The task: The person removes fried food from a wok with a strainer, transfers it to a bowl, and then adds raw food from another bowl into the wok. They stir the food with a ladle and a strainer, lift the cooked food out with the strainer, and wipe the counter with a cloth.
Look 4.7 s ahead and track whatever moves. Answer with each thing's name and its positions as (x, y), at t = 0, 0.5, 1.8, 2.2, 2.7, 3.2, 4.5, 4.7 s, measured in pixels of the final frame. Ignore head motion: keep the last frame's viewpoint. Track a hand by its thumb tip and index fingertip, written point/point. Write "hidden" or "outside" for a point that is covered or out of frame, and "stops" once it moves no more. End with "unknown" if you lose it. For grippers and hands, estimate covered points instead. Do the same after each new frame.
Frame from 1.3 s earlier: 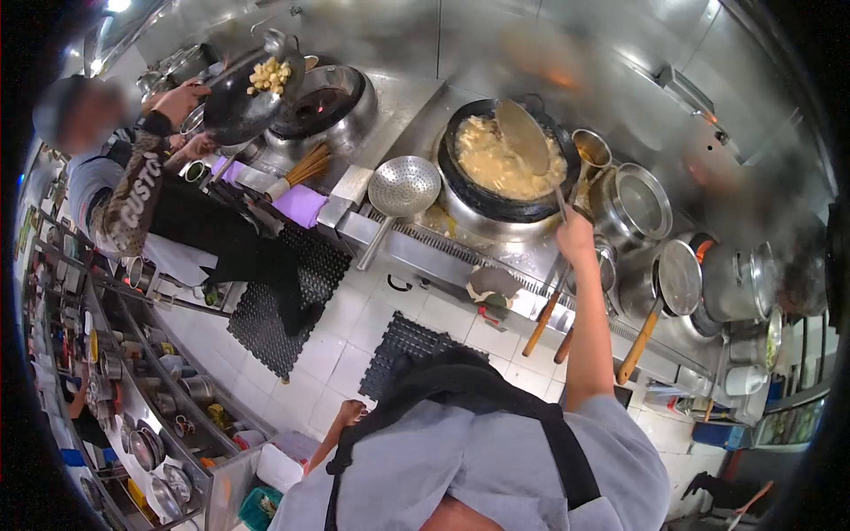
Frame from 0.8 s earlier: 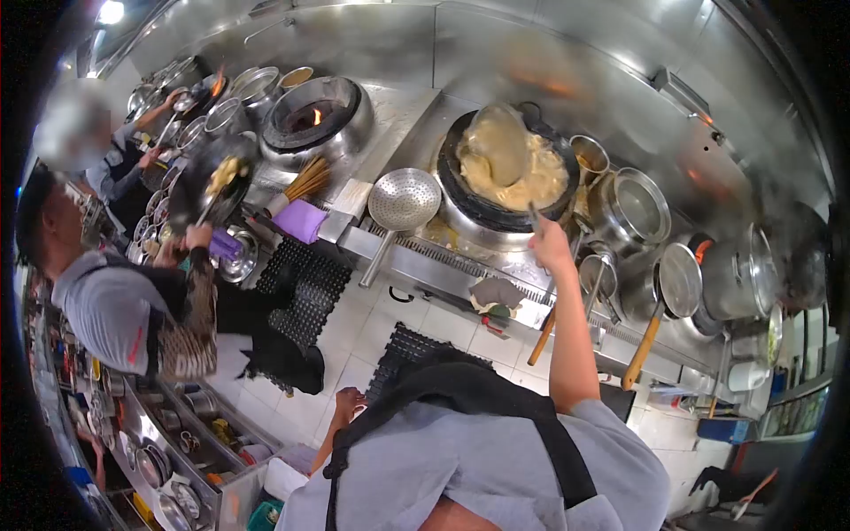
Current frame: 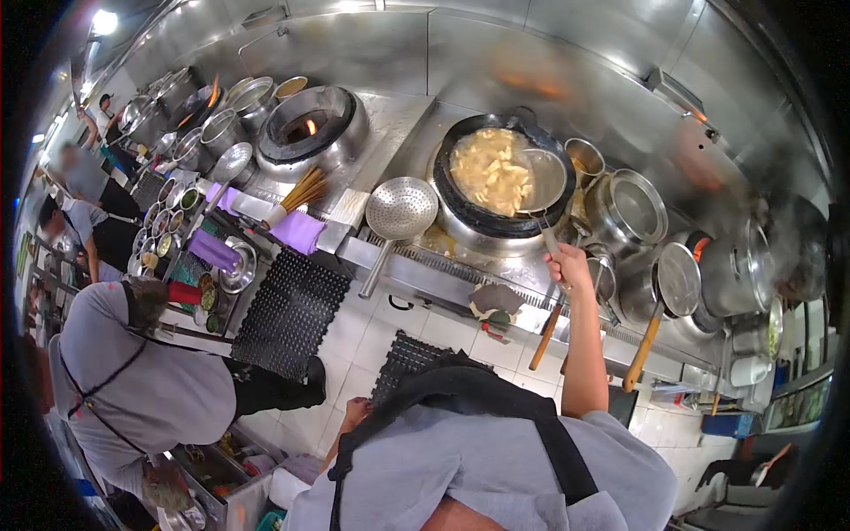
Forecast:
fine mesh skimmer with metal handle: (538, 182) (498, 146) (492, 158) (492, 142) (478, 158) (563, 159) (505, 138) (498, 139)
right hand: (552, 255)/(548, 256) (548, 244)/(542, 220) (542, 232)/(540, 228) (536, 214)/(531, 196) (534, 221)/(531, 204) (589, 236)/(587, 233) (546, 224)/(544, 206) (533, 222)/(527, 209)

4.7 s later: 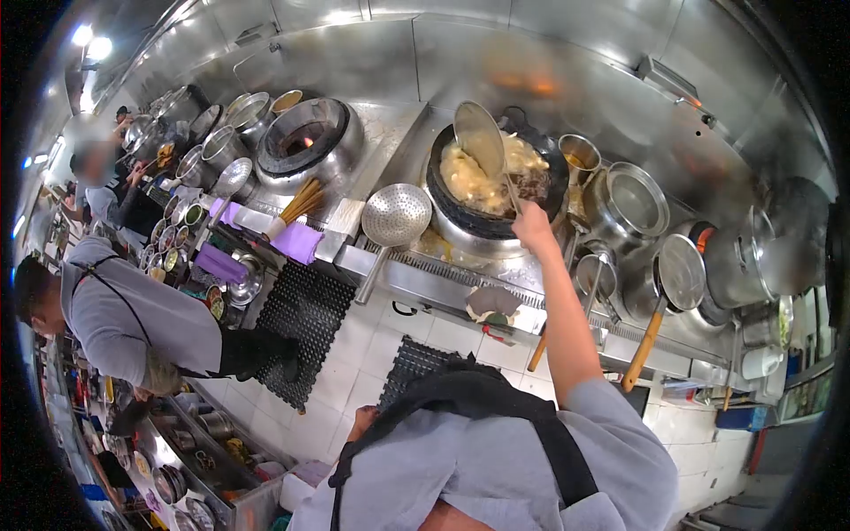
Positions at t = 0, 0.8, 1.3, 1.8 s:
fine mesh skimmer with metal handle: (481, 141) (533, 136) (494, 119) (480, 164)
left hand: (384, 409)/(383, 408) (381, 412)/(381, 412) (371, 413)/(371, 414) (349, 406)/(352, 408)
right hand: (520, 222)/(515, 210) (561, 205)/(556, 203) (542, 216)/(538, 196) (524, 256)/(525, 240)

